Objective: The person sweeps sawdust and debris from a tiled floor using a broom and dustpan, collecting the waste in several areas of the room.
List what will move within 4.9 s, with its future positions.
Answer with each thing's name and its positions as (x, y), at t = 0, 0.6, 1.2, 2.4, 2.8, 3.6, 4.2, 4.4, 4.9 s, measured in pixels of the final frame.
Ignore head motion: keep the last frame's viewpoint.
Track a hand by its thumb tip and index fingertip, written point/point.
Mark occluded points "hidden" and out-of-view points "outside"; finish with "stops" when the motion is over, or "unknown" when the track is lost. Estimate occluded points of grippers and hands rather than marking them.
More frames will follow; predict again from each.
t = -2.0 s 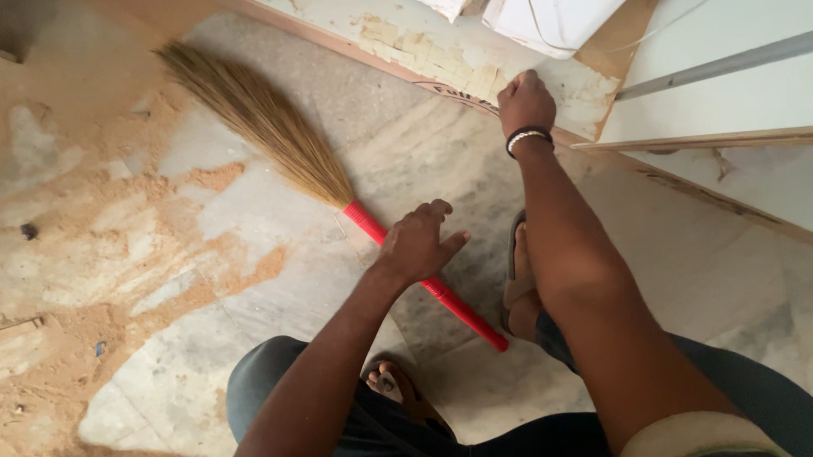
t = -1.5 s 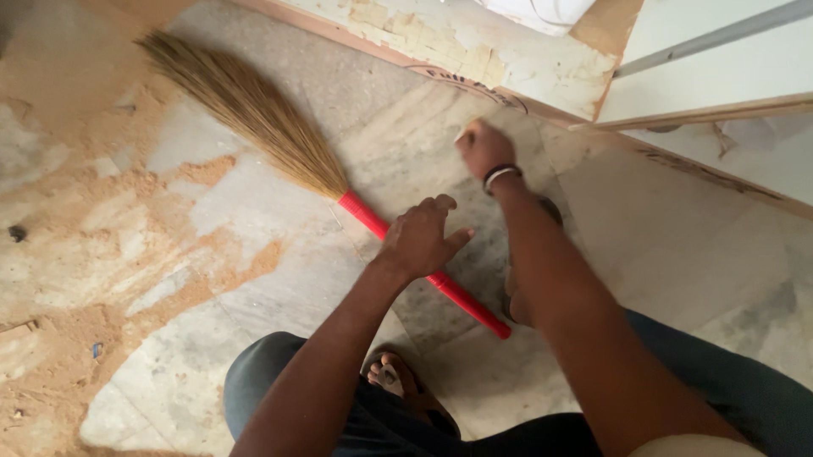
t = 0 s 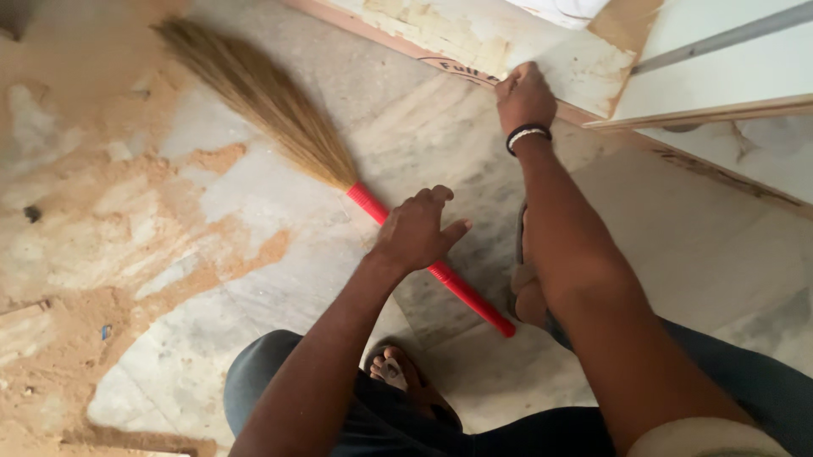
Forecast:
left hand: (466, 225)/(445, 197) (467, 226)/(447, 197) (460, 216)/(439, 190) (473, 221)/(452, 193) (479, 226)/(460, 197) (464, 225)/(444, 196) (450, 220)/(430, 193) stops
right hand: (506, 78)/(516, 78) (471, 86)/(483, 96) (511, 55)/(513, 50) (501, 70)/(507, 71) (492, 84)/(514, 57) (485, 99)/(483, 91) (499, 77)/(511, 55) (483, 94)/(496, 66) (496, 50)/(504, 39)

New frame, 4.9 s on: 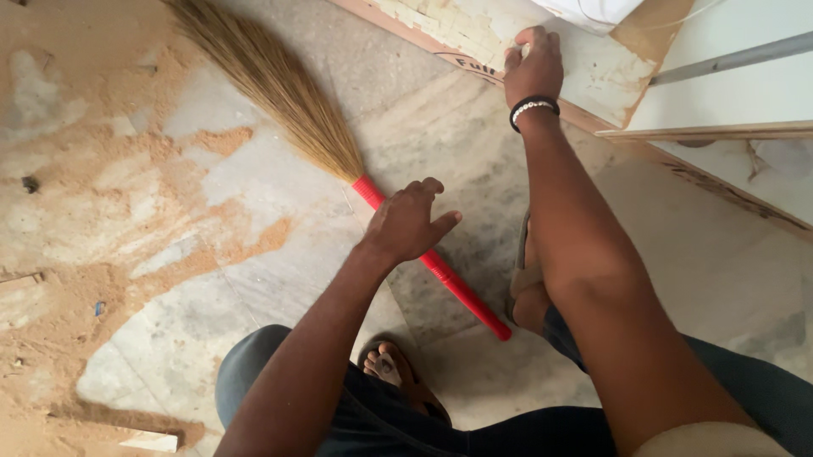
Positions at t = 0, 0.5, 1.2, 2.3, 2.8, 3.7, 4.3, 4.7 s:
left hand: (457, 217)/(438, 190) (464, 209)/(444, 182) (469, 220)/(450, 192) (469, 222)/(451, 193) (461, 227)/(443, 196) (471, 228)/(452, 198) (454, 216)/(434, 189) (456, 216)/(436, 189)
right hand: (513, 51)/(522, 41) (514, 54)/(519, 50) (510, 51)/(514, 46) (517, 49)/(524, 46) (509, 52)/(516, 51) (504, 58)/(514, 53) (496, 41)/(497, 33) (496, 44)/(499, 33)

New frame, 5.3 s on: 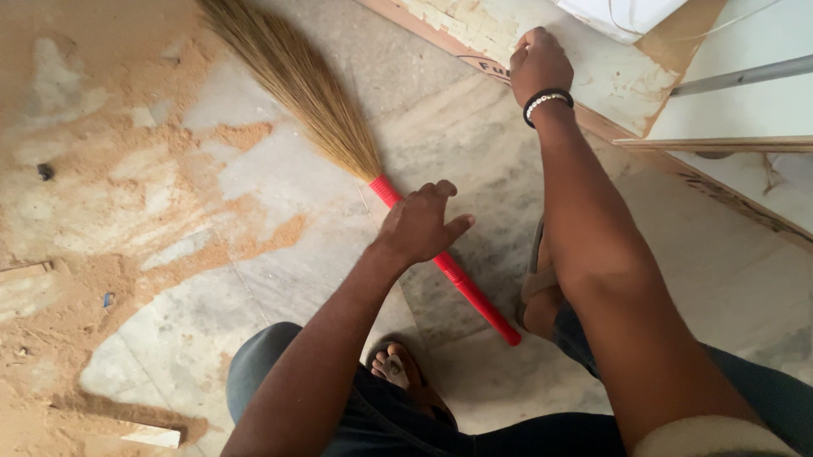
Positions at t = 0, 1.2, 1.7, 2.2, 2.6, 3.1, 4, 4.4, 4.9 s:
left hand: (469, 221)/(450, 192) (465, 217)/(444, 190) (464, 215)/(444, 188) (450, 218)/(430, 192) (442, 220)/(421, 192) (480, 230)/(463, 200) (466, 220)/(444, 192) (458, 215)/(435, 190) (460, 214)/(438, 188)
right hand: (521, 47)/(524, 45) (515, 32)/(523, 22) (513, 33)/(517, 30) (514, 25)/(523, 26) (511, 23)/(520, 26) (498, 68)/(504, 69) (504, 21)/(503, 16) (492, 17)/(494, 13) (488, 22)/(498, 3)

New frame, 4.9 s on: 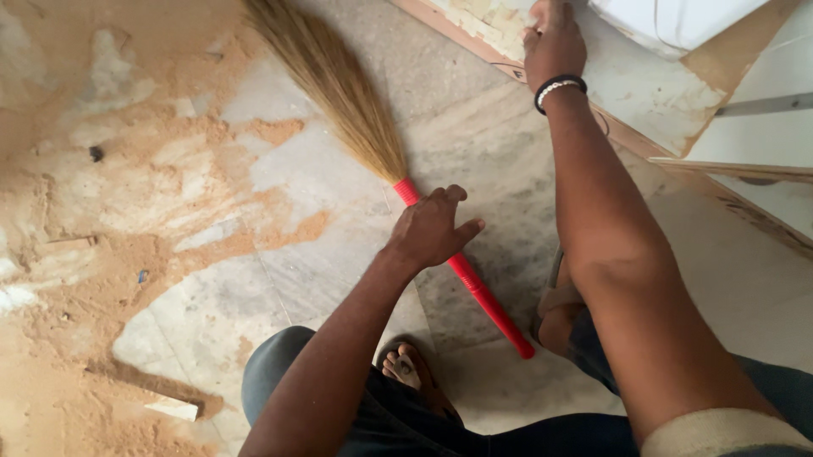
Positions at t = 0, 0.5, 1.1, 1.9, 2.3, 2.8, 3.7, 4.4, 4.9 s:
left hand: (480, 224)/(460, 195) (473, 225)/(452, 197) (466, 226)/(446, 199) (459, 226)/(439, 197) (483, 232)/(464, 200) (495, 237)/(476, 205) (476, 224)/(456, 195) (472, 224)/(452, 196) (485, 232)/(467, 202)
right hand: (524, 30)/(535, 12) (525, 24)/(529, 17) (522, 28)/(521, 5) (527, 10)/(528, 9) (519, 48)/(521, 45) (508, 81)/(519, 93) (526, 29)/(529, 25) (528, 22)/(536, 22) (527, 50)/(535, 49)

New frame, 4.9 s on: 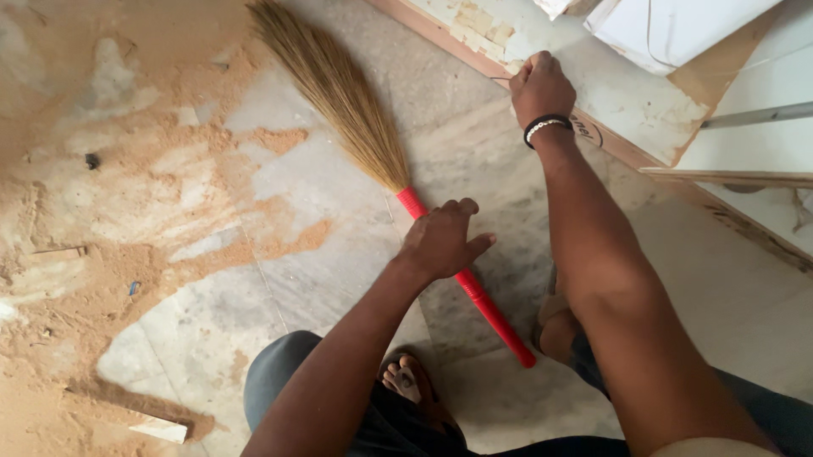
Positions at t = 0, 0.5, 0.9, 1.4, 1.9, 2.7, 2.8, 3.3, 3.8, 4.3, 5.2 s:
peeled masking tape scraps: (514, 69) (512, 67) (510, 66) (519, 35) (515, 39) (505, 48) (496, 82) (461, 129) (513, 30) (504, 28) (504, 28)
left hand: (490, 239)/(470, 211) (500, 248)/(482, 217) (476, 240)/(453, 211) (456, 234)/(433, 209) (467, 233)/(445, 208) (469, 237)/(447, 210) (475, 239)/(454, 212) (490, 249)/(472, 219) (455, 241)/(433, 213) (446, 233)/(424, 208) (447, 232)/(426, 208)
right hand: (523, 69)/(531, 68) (499, 112)/(506, 118) (524, 52)/(528, 48) (515, 32)/(517, 32) (508, 35)/(518, 32) (503, 43)/(510, 45) (501, 51)/(509, 54) (467, 111)/(474, 118) (504, 27)/(506, 26) (490, 22)/(497, 20) (492, 22)/(501, 19)

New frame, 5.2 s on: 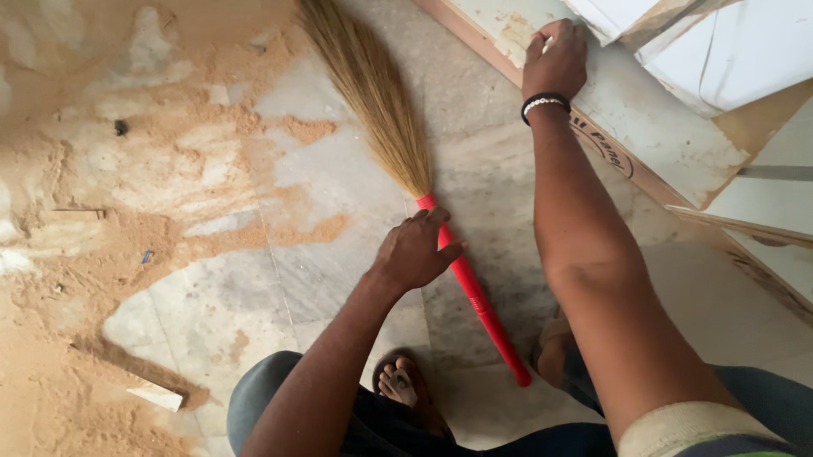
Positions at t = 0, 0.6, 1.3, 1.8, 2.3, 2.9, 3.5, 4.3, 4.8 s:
peeled masking tape scraps: (547, 44) (548, 51) (548, 45) (534, 35) (535, 42) (502, 127) (544, 28) (517, 23) (517, 30)
left hand: (461, 246)/(443, 218) (464, 249)/(447, 221) (463, 247)/(445, 218) (457, 247)/(438, 219) (465, 253)/(447, 223) (498, 265)/(480, 232) (463, 262)/(444, 231) (460, 247)/(439, 220) (462, 240)/(441, 212)
right hand: (536, 37)/(546, 36) (536, 46)/(544, 33) (533, 40)/(540, 36) (531, 32)/(544, 25) (525, 47)/(541, 35) (496, 118)/(505, 120) (534, 30)/(537, 20) (522, 21)/(513, 2) (526, 26)/(518, 8)

